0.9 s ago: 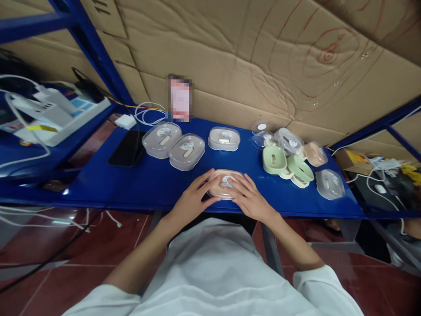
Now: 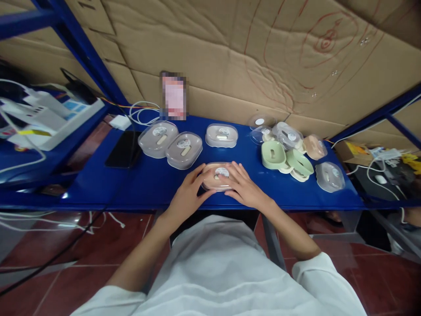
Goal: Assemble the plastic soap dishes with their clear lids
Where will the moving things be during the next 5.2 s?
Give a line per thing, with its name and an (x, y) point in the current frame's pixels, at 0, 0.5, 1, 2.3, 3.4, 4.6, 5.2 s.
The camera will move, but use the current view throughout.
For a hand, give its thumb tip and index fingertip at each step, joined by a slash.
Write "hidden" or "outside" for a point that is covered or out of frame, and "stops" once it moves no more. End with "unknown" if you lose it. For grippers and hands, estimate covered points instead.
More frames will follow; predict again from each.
peach soap dish: (218, 177) (214, 159) stops
clear lid with sticker: (219, 174) (214, 155) stops
green slotted soap dish: (273, 154) (249, 164) (251, 169) (231, 184) (228, 184) (225, 185) (216, 187)
cream soap dish base: (284, 169) (284, 169) (274, 156) (233, 196) (230, 196) hidden hidden
clear lid with sticker: hidden (268, 160) (268, 160) (268, 160) (240, 177) (227, 181) (217, 183)
left hand: (213, 189)/(212, 171) (219, 182)/(230, 167) (232, 184)/(247, 175) (223, 202)/(231, 195) (218, 197)/(219, 184) (216, 198)/(216, 178) (209, 199)/(206, 181)
right hand: (226, 192)/(218, 178) (255, 182)/(243, 178) (278, 166)/(276, 164) (245, 200)/(239, 190) (255, 191)/(250, 173) (236, 198)/(223, 191) (233, 184)/(222, 170)

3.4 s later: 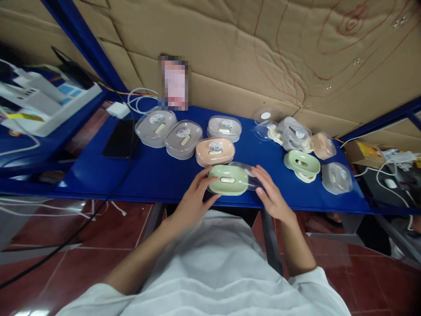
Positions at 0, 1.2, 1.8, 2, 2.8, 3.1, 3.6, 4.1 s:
peach soap dish: (215, 153) (215, 153) (215, 153) (216, 149) (227, 135) stops
clear lid with sticker: (215, 148) (215, 148) (215, 148) (217, 144) (228, 130) stops
green slotted soap dish: (228, 181) (224, 182) (215, 184) (213, 178) (217, 156) stops
clear lid with sticker: (241, 175) (226, 178) (216, 180) (214, 174) (218, 152) stops
green slotted soap dish: (302, 163) (302, 163) (302, 163) (302, 163) (303, 162) (286, 171) (260, 181) (254, 176)
cream soap dish base: (305, 176) (305, 176) (305, 176) (305, 176) (304, 173) (303, 172) (297, 176) (291, 177)
clear lid with sticker: (265, 131) (265, 131) (265, 131) (265, 131) (265, 131) (256, 158) (220, 188) (205, 183)
left hand: (217, 193)/(218, 180) (215, 194)/(216, 173) (208, 195)/(205, 176) (207, 189)/(202, 171) (229, 189)/(242, 176) (261, 190)/(263, 170) (217, 204)/(217, 192) (207, 205)/(219, 195)
right hand: (256, 189)/(252, 170) (236, 195)/(223, 187) (233, 181)/(223, 166) (228, 162)/(224, 151) (291, 173)/(295, 162) (283, 184)/(278, 179) (260, 197)/(250, 189) (288, 193)/(283, 186)

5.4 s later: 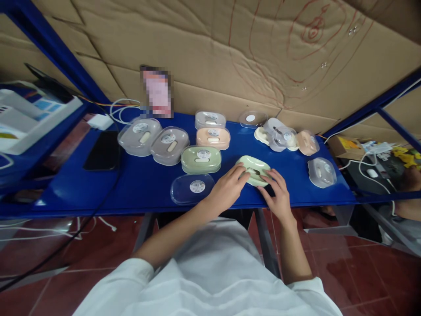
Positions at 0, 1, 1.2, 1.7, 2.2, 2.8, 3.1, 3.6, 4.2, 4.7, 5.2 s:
green slotted soap dish: (201, 161) (201, 161) (201, 161) (201, 161) (201, 161) (221, 162) (209, 162) (200, 161) stops
clear lid with sticker: (202, 156) (202, 156) (202, 156) (202, 156) (201, 157) (222, 157) (210, 157) (200, 157) stops
green slotted soap dish: (254, 170) (237, 176) (237, 178) (240, 176) (247, 156) (212, 114) stops
clear lid with sticker: (193, 189) (216, 190) (237, 174) (242, 173) (248, 152) (213, 108) stops
grey slotted soap dish: (279, 133) (279, 133) (279, 133) (279, 133) (279, 133) (279, 133) (276, 130) (266, 130) (234, 181) (226, 187) (224, 186)
clear lid with sticker: (287, 137) (287, 137) (287, 137) (287, 137) (287, 137) (287, 137) (287, 137) (288, 150) (289, 165) (299, 165) (299, 165)
grey slotted soap dish: (276, 145) (276, 145) (276, 145) (276, 145) (276, 145) (276, 145) (276, 145) (276, 145) (276, 145) (274, 137) (266, 145)
left hand: (239, 180)/(249, 179) (207, 204)/(209, 192) (230, 189)/(233, 177) (234, 186)/(240, 177) (206, 178)/(210, 166) (219, 184)/(225, 168) (209, 181)/(210, 168) (212, 191)/(220, 182) (230, 197)/(234, 189) (218, 201)/(225, 193) (217, 201)/(224, 195)
right hand: (260, 188)/(260, 178) (250, 188)/(250, 171) (254, 189)/(257, 170) (249, 189)/(251, 175) (254, 168)/(258, 152) (238, 126)/(239, 113) (264, 140)/(271, 127) (265, 138)/(265, 134) (280, 169)/(278, 161) (269, 146)/(272, 138) (263, 151)/(266, 140)

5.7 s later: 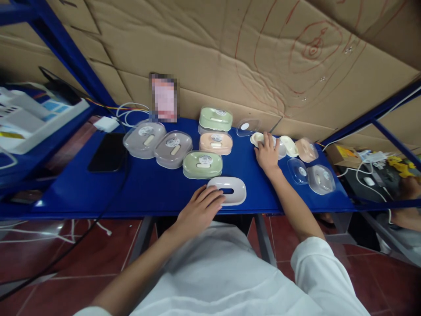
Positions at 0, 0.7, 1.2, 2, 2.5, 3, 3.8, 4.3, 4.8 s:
grey slotted soap dish: (226, 190) (246, 180) (240, 185) (231, 193) (230, 195) (241, 167) (219, 138) stops
cream soap dish base: (259, 140) (249, 194) hidden hidden hidden hidden hidden hidden hidden
clear lid with sticker: (298, 171) (298, 171) (298, 171) (254, 188) (233, 191) (244, 164) (221, 133) stops
grey slotted soap dish: (279, 149) (279, 149) (279, 149) (279, 149) (279, 149) (279, 149) (250, 178) (240, 190) (256, 175)
cream soap dish base: (289, 147) (289, 147) (289, 147) (289, 147) (289, 147) (289, 147) (289, 147) (273, 161) (258, 189)
left hand: (219, 206)/(226, 200) (243, 196)/(246, 190) (233, 201)/(241, 195) (220, 206)/(223, 184) (221, 206)/(222, 182) (217, 202)/(216, 180) (225, 209)/(233, 195) (233, 205)/(237, 199) (248, 188)/(254, 183)
right hand: (256, 148)/(257, 143) (261, 191)/(261, 173) (253, 196)/(249, 182) (261, 201)/(264, 186) (235, 208)/(237, 192) (246, 182)/(252, 164) (263, 176)/(259, 162) (270, 173)/(269, 166) (260, 194)/(260, 177)

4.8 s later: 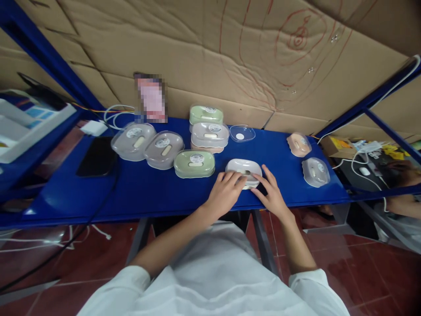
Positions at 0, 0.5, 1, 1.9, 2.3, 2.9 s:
grey slotted soap dish: (244, 171) (243, 173) (232, 179) (228, 181) (228, 186) (227, 186)
clear lid with sticker: (242, 133) (242, 133) (241, 134) (250, 152) (253, 162) (230, 183)
left hand: (241, 185)/(247, 179) (230, 188)/(241, 182) (223, 198)/(234, 189) (219, 196)/(229, 188) (219, 196)/(224, 185) (220, 195)/(221, 175)
right hand: (253, 190)/(253, 174) (254, 187)/(250, 175) (246, 146)/(245, 135) (250, 158)/(252, 148) (254, 173)/(256, 159) (235, 201)/(229, 188)

